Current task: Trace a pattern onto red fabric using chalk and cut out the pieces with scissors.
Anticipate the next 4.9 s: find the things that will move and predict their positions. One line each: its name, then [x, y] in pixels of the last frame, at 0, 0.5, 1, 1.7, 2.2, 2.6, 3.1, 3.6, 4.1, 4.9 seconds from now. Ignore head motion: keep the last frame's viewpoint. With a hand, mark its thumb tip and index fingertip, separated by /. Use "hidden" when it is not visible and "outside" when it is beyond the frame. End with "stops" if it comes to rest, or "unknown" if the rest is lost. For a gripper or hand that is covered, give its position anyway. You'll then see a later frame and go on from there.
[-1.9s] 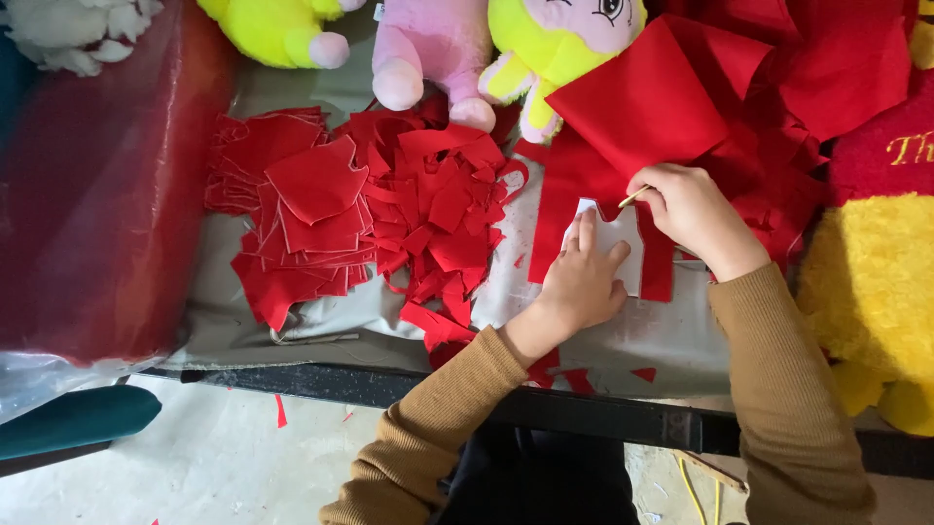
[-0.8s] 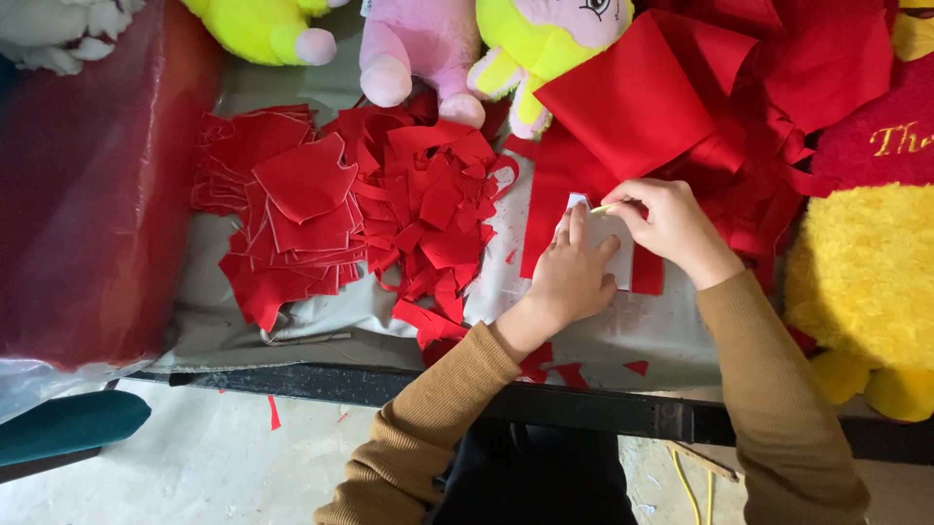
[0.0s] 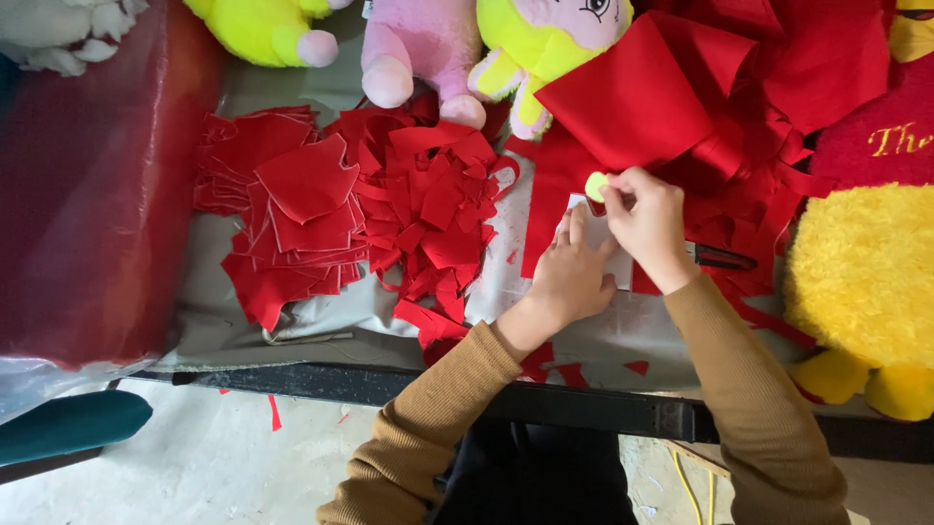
yellow-green tailor's chalk: [597, 187] [606, 177] [580, 196] [571, 198] hidden hidden hidden hidden [588, 216] [727, 256]
left hand: [611, 282]/[617, 236] [610, 281]/[610, 243] [626, 278]/[615, 241] [629, 290]/[611, 244] [631, 288]/[615, 245] [627, 286]/[609, 245] [629, 286]/[617, 248] [618, 276]/[603, 260] [629, 285]/[611, 247] [560, 260]/[604, 242]
right hand: [608, 184]/[610, 184] [611, 176]/[614, 167] [578, 207]/[580, 198] [569, 205]/[580, 211] [553, 222]/[558, 229] [564, 198]/[565, 200] [549, 229]/[557, 234] [532, 290]/[539, 300] [593, 207]/[592, 203] [723, 240]/[712, 241]

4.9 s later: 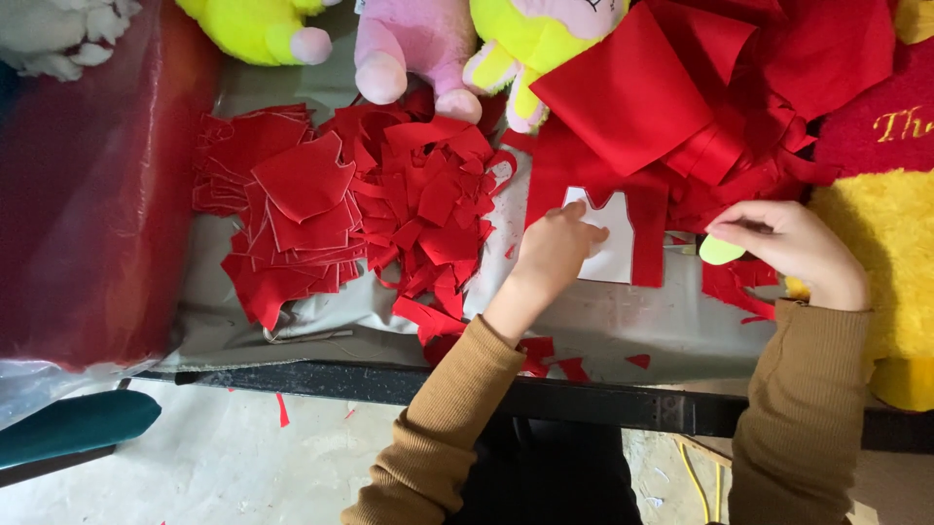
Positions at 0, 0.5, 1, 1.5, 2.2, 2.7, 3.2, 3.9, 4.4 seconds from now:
yellow-green tailor's chalk: [721, 248] [696, 279] stops
white paper pattern template: [600, 239] [600, 239] [558, 216] [488, 166] [469, 180] stops
black-handled snip scissors: [693, 242] [693, 242] [704, 245] [734, 216] [737, 192] [724, 192] [722, 197] [600, 257] [619, 243]
left hand: [555, 254]/[599, 235] [604, 271]/[593, 217] [529, 227]/[516, 180] [481, 183]/[434, 155] [577, 228]/[547, 229] [571, 224]/[508, 172] [605, 192]/[595, 199] [584, 168]/[570, 173] [554, 185]/[551, 171]
right hand: [718, 231]/[707, 232] [706, 245]/[702, 259] [709, 241]/[710, 237] [741, 208]/[740, 219] [731, 179]/[698, 188] [720, 179]/[691, 183] [716, 197]/[667, 189] [604, 252]/[577, 270] [619, 235]/[606, 252]

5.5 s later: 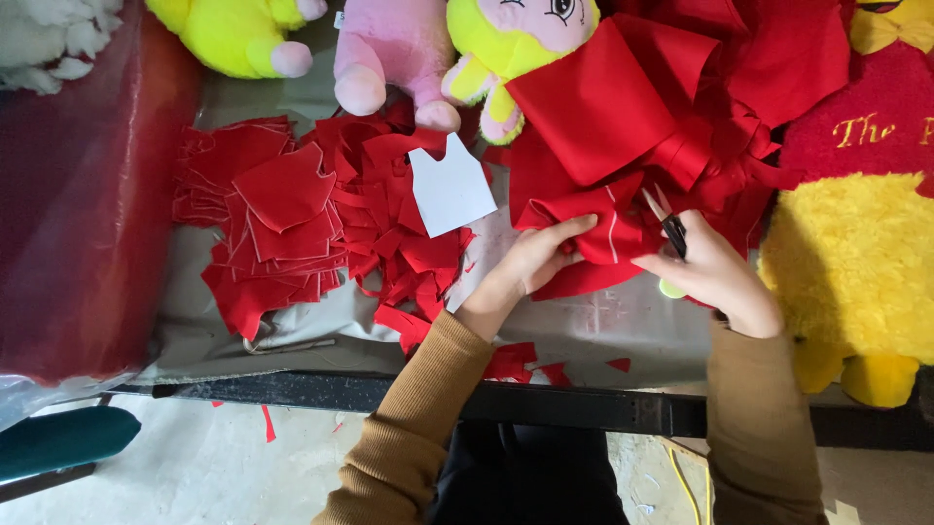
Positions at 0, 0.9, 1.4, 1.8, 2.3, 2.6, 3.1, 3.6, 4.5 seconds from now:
black-handled snip scissors: [668, 223] [577, 285] [560, 289] [560, 287] [564, 287] [573, 281] [632, 251] [702, 215] [810, 68]
large red fabric sheet: [594, 157] [589, 152] [589, 156] [588, 157] [588, 159] [588, 158] [582, 139] [588, 172] [618, 127]
left hand: [604, 210]/[593, 209] [572, 203]/[554, 193] [555, 245]/[543, 225] [562, 242]/[546, 239] [572, 254]/[552, 247] [574, 228]/[562, 215] [550, 240]/[546, 227] [591, 309]/[588, 287] [559, 219]/[540, 235]
right hand: [635, 259]/[663, 237] [586, 268]/[561, 284] [563, 281]/[539, 280] [567, 278]/[541, 283] [567, 278]/[544, 282] [576, 273]/[556, 277] [591, 267]/[595, 265] [664, 206]/[667, 215] [786, 66]/[770, 95]

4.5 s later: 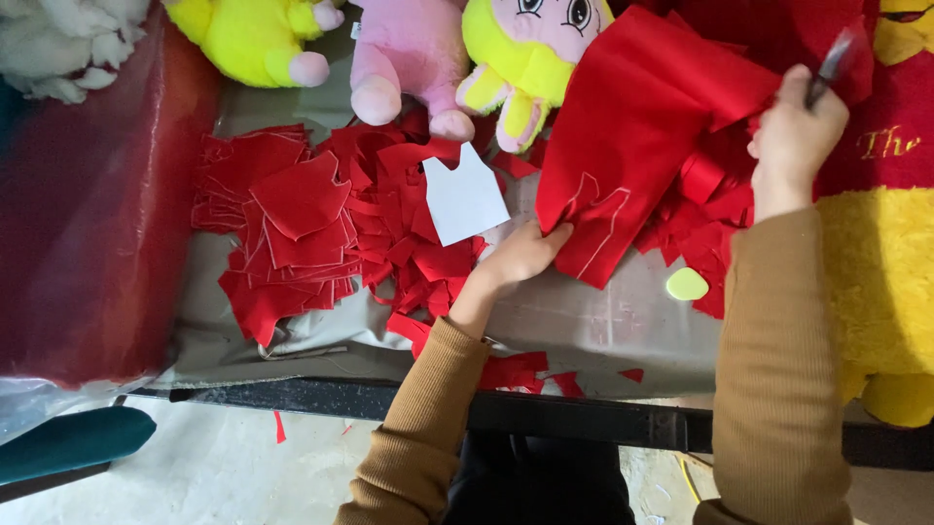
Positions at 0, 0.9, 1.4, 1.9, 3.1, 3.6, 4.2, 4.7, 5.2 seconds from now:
black-handled snip scissors: [827, 70] [674, 204] [700, 151] [724, 102] [578, 284] [602, 271] [580, 290] [587, 285] [592, 284]
large red fabric sheet: [630, 131] [624, 156] [622, 151] [621, 159] [625, 141] stops
left hand: [570, 223]/[551, 239] [578, 256]/[583, 244] [591, 260]/[592, 255] [586, 229]/[580, 232] [579, 198]/[572, 181] [584, 198]/[578, 186] [585, 224]/[575, 188] [596, 244]/[590, 217] [599, 245]/[595, 218]
right hand: [802, 69]/[786, 98] [630, 197]/[677, 147] [685, 141]/[694, 144] [703, 107]/[690, 104] [580, 283]/[556, 282] [602, 269]/[584, 264] [577, 297]/[559, 290] [590, 283]/[570, 281] [595, 281]/[578, 282]

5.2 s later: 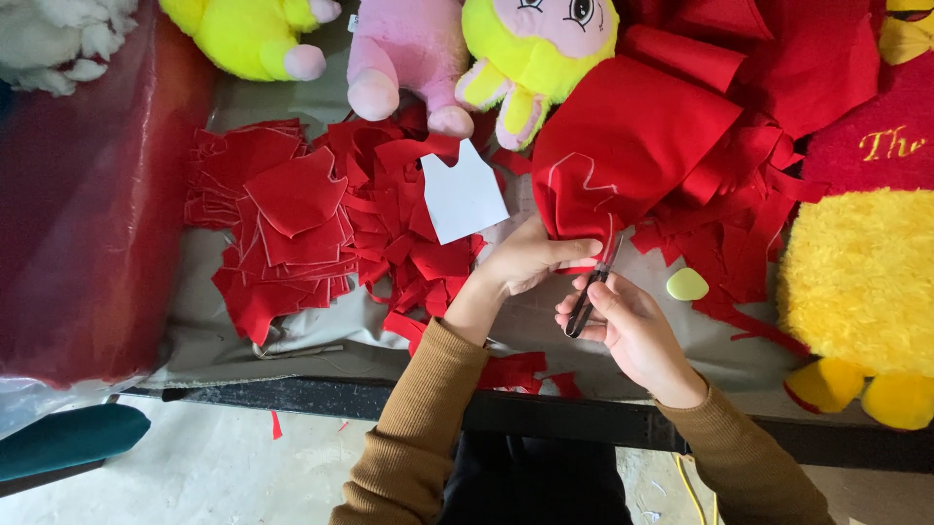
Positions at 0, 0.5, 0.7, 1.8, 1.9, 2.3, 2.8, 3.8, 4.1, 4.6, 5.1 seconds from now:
left hand: [600, 247]/[596, 220] [600, 250]/[598, 218] [600, 251]/[598, 219] [601, 253]/[599, 228] [601, 254]/[599, 228] [598, 255]/[595, 226] [600, 254]/[598, 227] [595, 240]/[591, 223] [601, 254]/[593, 241] [596, 257]/[588, 246] [593, 263]/[582, 249]

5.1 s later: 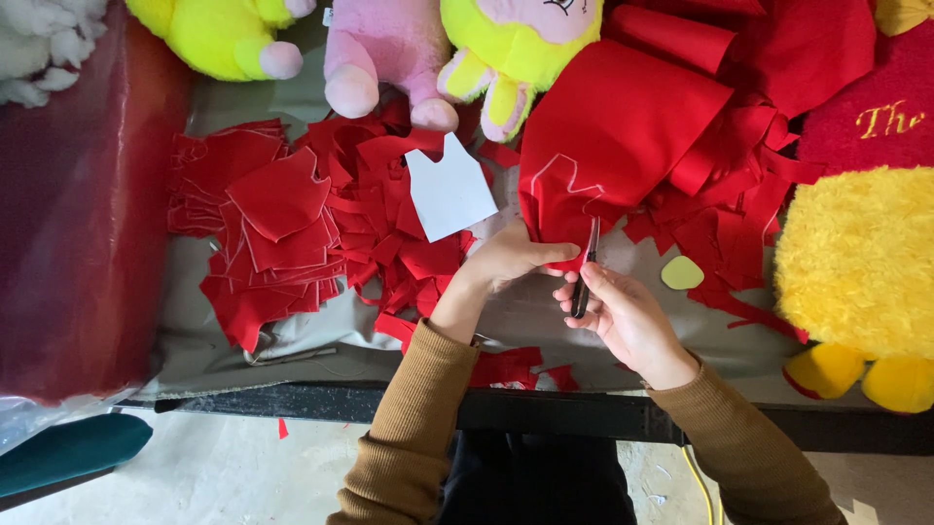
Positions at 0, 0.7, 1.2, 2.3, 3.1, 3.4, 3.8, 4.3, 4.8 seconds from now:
black-handled snip scissors: [585, 270] [588, 272] [583, 277] [595, 265] [593, 261] [595, 261] [597, 259] stops
right hand: [588, 265]/[568, 279] [589, 266]/[571, 280] [584, 271]/[564, 285] [598, 257]/[583, 277] [593, 253]/[581, 270] [594, 253]/[583, 270] [599, 253]/[586, 270] [606, 249]/[591, 270] [604, 253]/[591, 276]

